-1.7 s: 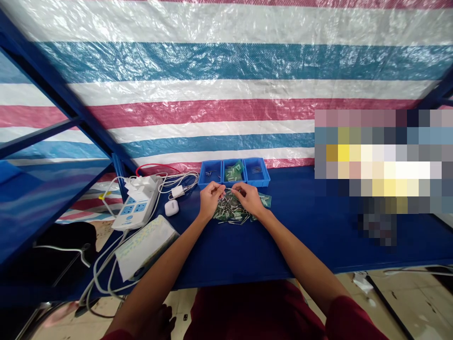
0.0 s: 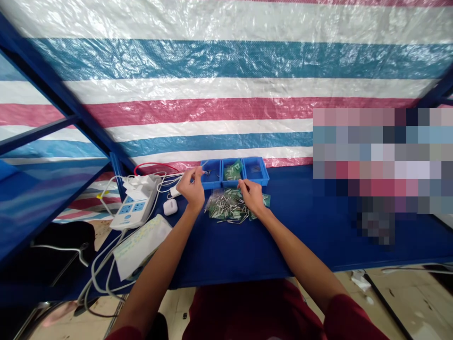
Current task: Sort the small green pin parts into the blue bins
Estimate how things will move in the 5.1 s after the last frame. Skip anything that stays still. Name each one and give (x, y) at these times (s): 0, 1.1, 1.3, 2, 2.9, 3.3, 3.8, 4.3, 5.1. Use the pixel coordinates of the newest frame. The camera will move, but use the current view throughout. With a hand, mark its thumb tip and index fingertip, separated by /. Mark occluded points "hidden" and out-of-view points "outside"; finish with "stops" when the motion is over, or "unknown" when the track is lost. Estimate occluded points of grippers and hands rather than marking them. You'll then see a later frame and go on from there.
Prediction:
left hand: (198, 169)/(202, 171) (230, 196)/(228, 199) (231, 192)/(230, 194) (226, 187)/(227, 189) (223, 186)/(229, 184) (223, 186)/(227, 184) (226, 187)/(227, 186) (228, 186)/(225, 188) (226, 185)/(229, 181)
right hand: (240, 181)/(238, 191) (238, 184)/(238, 192) (239, 183)/(238, 191) (235, 186)/(233, 190) (239, 181)/(238, 191) (232, 188)/(230, 190) (236, 184)/(235, 190) stops

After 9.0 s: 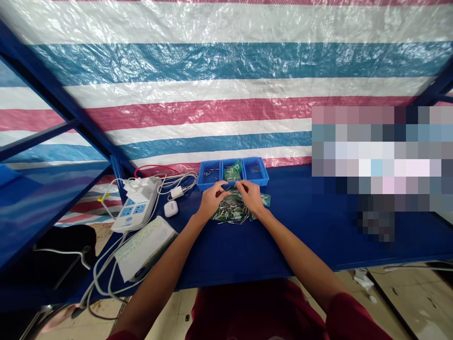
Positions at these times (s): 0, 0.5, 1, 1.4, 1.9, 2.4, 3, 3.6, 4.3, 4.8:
thin metal pin: (232, 188) (230, 188) (229, 186) (229, 187) (209, 171) hidden hidden hidden hidden hidden
left hand: (230, 192)/(228, 184) (228, 189)/(227, 183) (225, 188)/(226, 188) (226, 187)/(224, 188) (206, 179)/(208, 174) (217, 184)/(220, 181) (223, 189)/(226, 189) stops
right hand: (237, 182)/(234, 190) (233, 188)/(234, 192) (234, 186)/(233, 190) (233, 187)/(232, 191) (236, 184)/(235, 189) (234, 191)/(234, 190) (239, 194)/(237, 193) (240, 185)/(235, 186) (237, 185)/(235, 186) (235, 186)/(234, 189)

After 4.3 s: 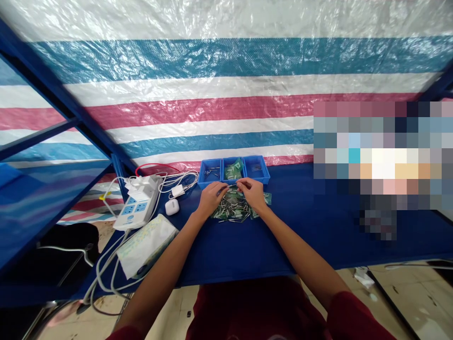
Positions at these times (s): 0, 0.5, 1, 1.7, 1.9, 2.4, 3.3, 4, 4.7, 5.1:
left hand: (229, 189)/(229, 187) (227, 186)/(227, 186) (226, 186)/(228, 186) (225, 187)/(228, 182) (227, 187)/(229, 183) (223, 182)/(220, 185) (220, 182)/(224, 181) (232, 192)/(232, 188) (228, 187)/(228, 185) (226, 184)/(220, 177)
right hand: (238, 183)/(235, 185) (236, 184)/(235, 187) (238, 182)/(236, 185) (233, 187)/(231, 190) (233, 187)/(232, 191) (235, 185)/(233, 189) (237, 197)/(236, 190) (239, 188)/(236, 189) (236, 186)/(234, 187) (238, 184)/(233, 184)

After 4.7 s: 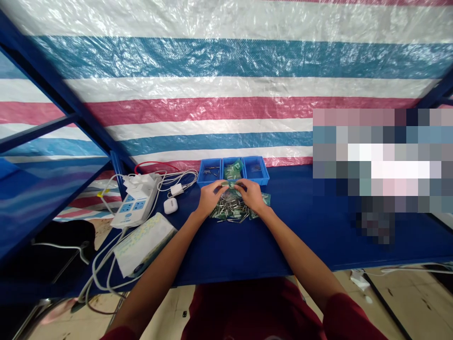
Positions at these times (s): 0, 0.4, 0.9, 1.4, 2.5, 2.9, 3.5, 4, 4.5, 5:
left hand: (227, 187)/(227, 185) (226, 183)/(220, 177) (226, 184)/(226, 186) (228, 187)/(225, 181) (220, 179)/(223, 180) (224, 183)/(224, 187) (225, 188)/(225, 182) (232, 219)/(230, 193) (233, 217)/(230, 192) (232, 207)/(229, 189)
right hand: (235, 186)/(233, 187) (237, 184)/(232, 184) (234, 184)/(232, 186) (238, 183)/(234, 179) (235, 185)/(231, 186) (234, 184)/(234, 187) (245, 182)/(243, 176) (239, 214)/(244, 190) (239, 214)/(244, 187) (241, 206)/(240, 196)

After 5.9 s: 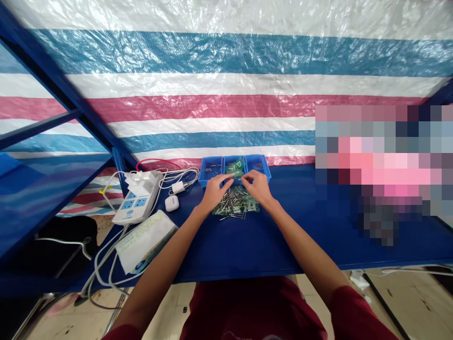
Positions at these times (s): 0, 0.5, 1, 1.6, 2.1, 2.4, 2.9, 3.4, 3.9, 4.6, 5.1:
small green pin part: (238, 178) (234, 176) (231, 180) stops
left hand: (232, 181)/(235, 178) (232, 178)/(231, 180) (227, 181)/(228, 179) (229, 182)/(228, 181) (226, 179)/(225, 188) (228, 181)/(228, 185) (229, 182)/(231, 181) (230, 184)/(229, 179) (228, 182)/(226, 193) (230, 183)/(231, 184) (228, 183)/(231, 182)
right hand: (243, 179)/(240, 183) (237, 177)/(235, 179) (235, 180)/(232, 179) (234, 179)/(235, 188) (234, 183)/(233, 186) (235, 183)/(233, 186) (241, 178)/(238, 184) (235, 185)/(233, 188) (235, 184)/(233, 188) (242, 178)/(238, 184) (237, 182)/(234, 182)

